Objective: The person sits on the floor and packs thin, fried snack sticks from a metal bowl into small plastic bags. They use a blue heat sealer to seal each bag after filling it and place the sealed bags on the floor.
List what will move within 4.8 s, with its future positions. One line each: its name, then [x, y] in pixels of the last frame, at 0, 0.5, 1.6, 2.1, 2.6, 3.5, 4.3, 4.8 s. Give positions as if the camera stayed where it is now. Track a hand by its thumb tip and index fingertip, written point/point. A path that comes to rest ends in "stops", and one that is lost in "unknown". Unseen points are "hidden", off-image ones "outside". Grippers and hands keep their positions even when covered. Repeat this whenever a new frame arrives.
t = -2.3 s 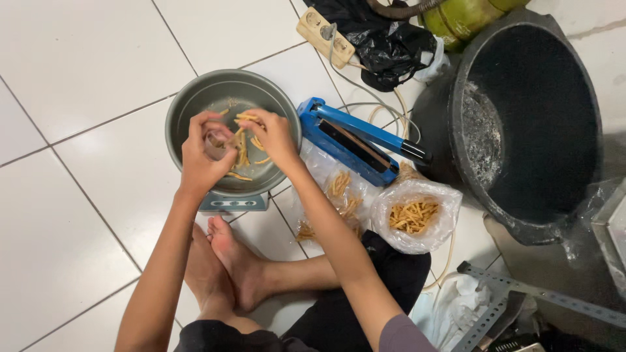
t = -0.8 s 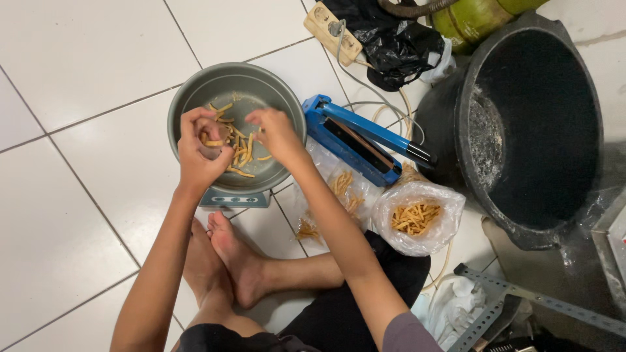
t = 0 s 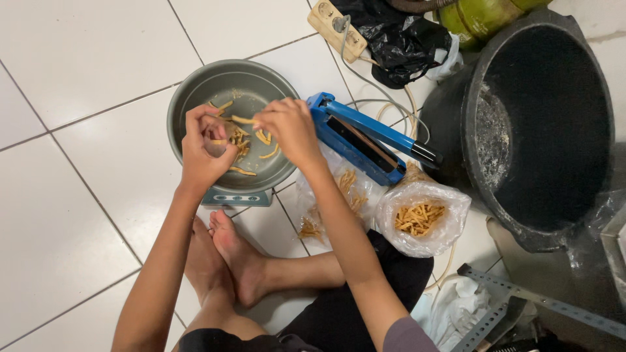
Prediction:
small clear plastic bag: [215, 138] [220, 140] [217, 142] [221, 141] [226, 141] [222, 143] [243, 138] [246, 138]
bunch of fried snack sticks: [248, 122] [234, 131] [211, 144] [205, 150] [230, 131] [243, 134] [252, 123] [261, 132]
left hand: [229, 144]/[215, 113] [235, 148]/[223, 116] [241, 147]/[218, 116] [244, 146]/[217, 116] [238, 140]/[220, 112] [202, 149]/[204, 103] [239, 142]/[226, 103] [235, 137]/[210, 103]
right hand: [254, 126]/[254, 126] [244, 137]/[245, 135] [221, 138]/[223, 127] [207, 147]/[213, 146] [227, 136]/[225, 117] [234, 140]/[232, 128] [252, 147]/[262, 104] [279, 119]/[271, 112]

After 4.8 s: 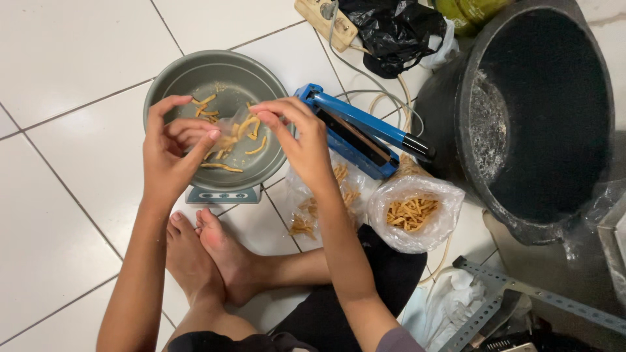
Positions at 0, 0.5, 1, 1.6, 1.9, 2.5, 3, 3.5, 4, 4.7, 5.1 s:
small clear plastic bag: [225, 135] [216, 138] [214, 109] [163, 125] [170, 130] [180, 136] [182, 137] [185, 137] [204, 146] [200, 140] [214, 152]
bunch of fried snack sticks: [242, 128] [218, 148] [218, 119] [158, 136] [163, 138] [174, 144] [174, 147] [176, 146] [202, 153] hidden hidden
bunch of fried snack sticks: hidden hidden hidden [253, 110] [254, 117] [243, 120] [245, 130] [246, 104] [236, 122] [243, 109] [227, 139]
left hand: [215, 133]/[186, 98] [199, 126]/[167, 98] [196, 144]/[193, 113] [123, 132]/[137, 124] [131, 134]/[142, 133] [144, 134]/[152, 126] [146, 136]/[152, 127] [149, 135]/[154, 126] [179, 139]/[185, 129] [198, 158]/[183, 128] [222, 168]/[204, 132]
right hand: [258, 114]/[250, 107] [240, 124]/[236, 131] [251, 101]/[240, 102] [240, 145]/[229, 133] [252, 137]/[255, 116] [252, 136]/[252, 133] [248, 138]/[256, 129] [249, 111]/[248, 101] [233, 130]/[229, 120] [263, 115]/[249, 99] [236, 134]/[230, 117]

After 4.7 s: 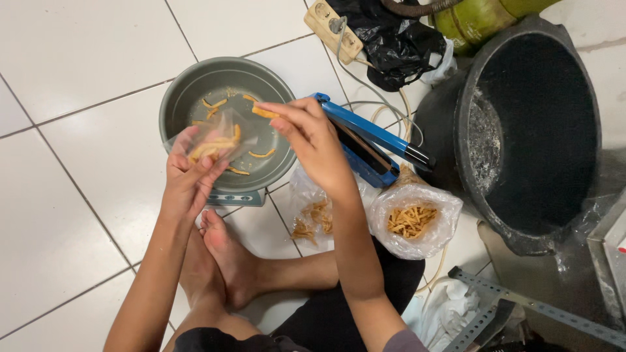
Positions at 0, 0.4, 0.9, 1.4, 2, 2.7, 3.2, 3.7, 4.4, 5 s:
small clear plastic bag: [210, 142] [228, 153] [221, 157] [219, 146] [167, 136] [183, 138] [197, 145] [216, 155] [213, 145] [216, 148]
bunch of fried snack sticks: [262, 112] [243, 140] [237, 155] hidden hidden hidden hidden hidden hidden hidden
bunch of fried snack sticks: hidden hidden hidden hidden [218, 108] [227, 116] [248, 118] [242, 134] [235, 125] [243, 131]
left hand: [208, 159]/[195, 130] [232, 169]/[216, 134] [221, 158]/[219, 137] [228, 163]/[225, 136] [166, 149]/[159, 130] [187, 158]/[168, 126] [187, 153]/[180, 126] [192, 147]/[212, 130] [209, 158]/[201, 133] [217, 160]/[205, 135]
right hand: [279, 119]/[266, 103] [254, 135]/[250, 119] [258, 132]/[250, 126] [259, 141]/[251, 143] [229, 121]/[214, 109] [232, 125]/[236, 119] [256, 116]/[248, 110] [253, 137]/[247, 129] [243, 127]/[246, 120] [256, 131]/[258, 126]

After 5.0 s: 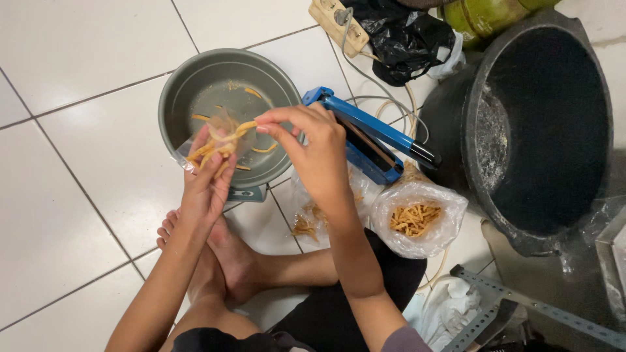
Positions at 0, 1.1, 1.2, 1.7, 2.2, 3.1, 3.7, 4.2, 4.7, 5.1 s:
small clear plastic bag: [216, 143] [265, 166] [280, 168] [338, 192] [349, 208] [346, 193] [349, 174] [347, 161] [346, 156] [343, 155]
blue heat sealer: [361, 135] [361, 135] [361, 135] [361, 135] [361, 135] [361, 135] [361, 135] [366, 137] [350, 132] [349, 132]
bunch of fried snack sticks: [243, 128] [275, 164] [290, 161] hidden hidden hidden hidden hidden hidden hidden
left hand: [217, 156]/[205, 129] [272, 171]/[266, 147] [278, 170]/[278, 149] [339, 185]/[340, 165] [348, 208]/[349, 188] [347, 176]/[346, 169] [349, 168]/[346, 153] [353, 162]/[341, 154] [355, 157]/[342, 151] [352, 154]/[341, 148]
right hand: [256, 127]/[258, 122] [308, 167]/[298, 154] [310, 186]/[318, 153] [377, 188]/[368, 185] [369, 196]/[364, 197] [359, 180]/[360, 176] [365, 165]/[380, 160] [427, 144]/[430, 145] [399, 114]/[389, 134] [397, 117]/[383, 140]

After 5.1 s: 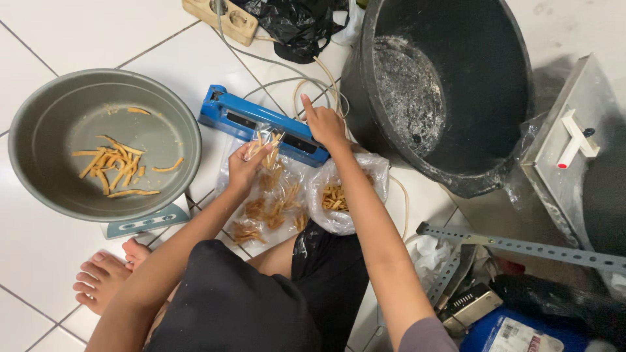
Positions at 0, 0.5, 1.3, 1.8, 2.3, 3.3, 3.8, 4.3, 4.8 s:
small clear plastic bag: [265, 150] [264, 148] [264, 148] [264, 148] [265, 149] [277, 185] [278, 178] stops
small filled snack packet: [246, 233] [246, 233] [246, 233] [246, 233] [246, 233] [246, 233] [250, 217] [247, 222] [244, 228]
left hand: [272, 146]/[263, 143] [272, 146]/[265, 141] [272, 145]/[264, 142] [273, 146]/[264, 143] [273, 146]/[266, 142] [229, 196]/[222, 178] [207, 219]/[219, 212] [212, 238]/[225, 221] [161, 253]/[183, 236]
right hand: [301, 96]/[302, 123] [299, 98]/[298, 125] [297, 100]/[298, 125] [299, 100]/[298, 123] [310, 98]/[310, 102] [284, 199]/[283, 200] [239, 226]/[231, 211] [235, 214]/[234, 200] [234, 204]/[230, 200]

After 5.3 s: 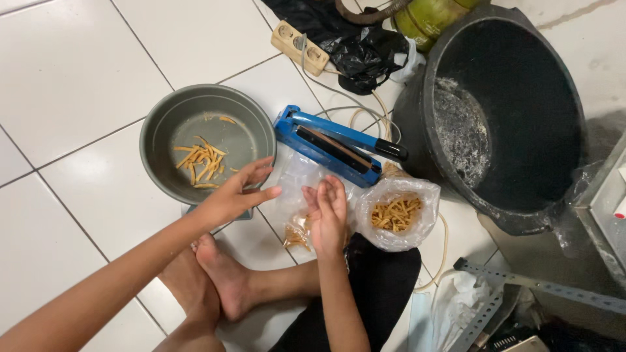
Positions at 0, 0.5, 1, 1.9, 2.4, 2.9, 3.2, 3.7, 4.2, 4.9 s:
small clear plastic bag: [297, 183] [274, 188] [274, 194] [268, 185] [250, 178] [228, 185] [213, 179] [171, 167] [184, 171] [214, 174]
bunch of fried snack sticks: hidden hidden hidden hidden hidden hidden hidden [206, 158] [215, 146] [205, 155]
left hand: [280, 192]/[272, 158] [267, 188]/[263, 179] [269, 191]/[271, 181] [261, 192]/[255, 177] [258, 201]/[257, 164] [242, 217]/[239, 200] [230, 196]/[226, 183] [185, 177]/[183, 160] [201, 181]/[198, 163] [232, 184]/[226, 164]
right hand: [324, 188]/[328, 178] [301, 195]/[320, 177] [276, 201]/[279, 190] [285, 187]/[284, 189] [275, 176]/[246, 188] [244, 182]/[244, 190] [240, 164]/[222, 179] [208, 172]/[210, 150] [220, 143]/[221, 137] [208, 151]/[197, 150]

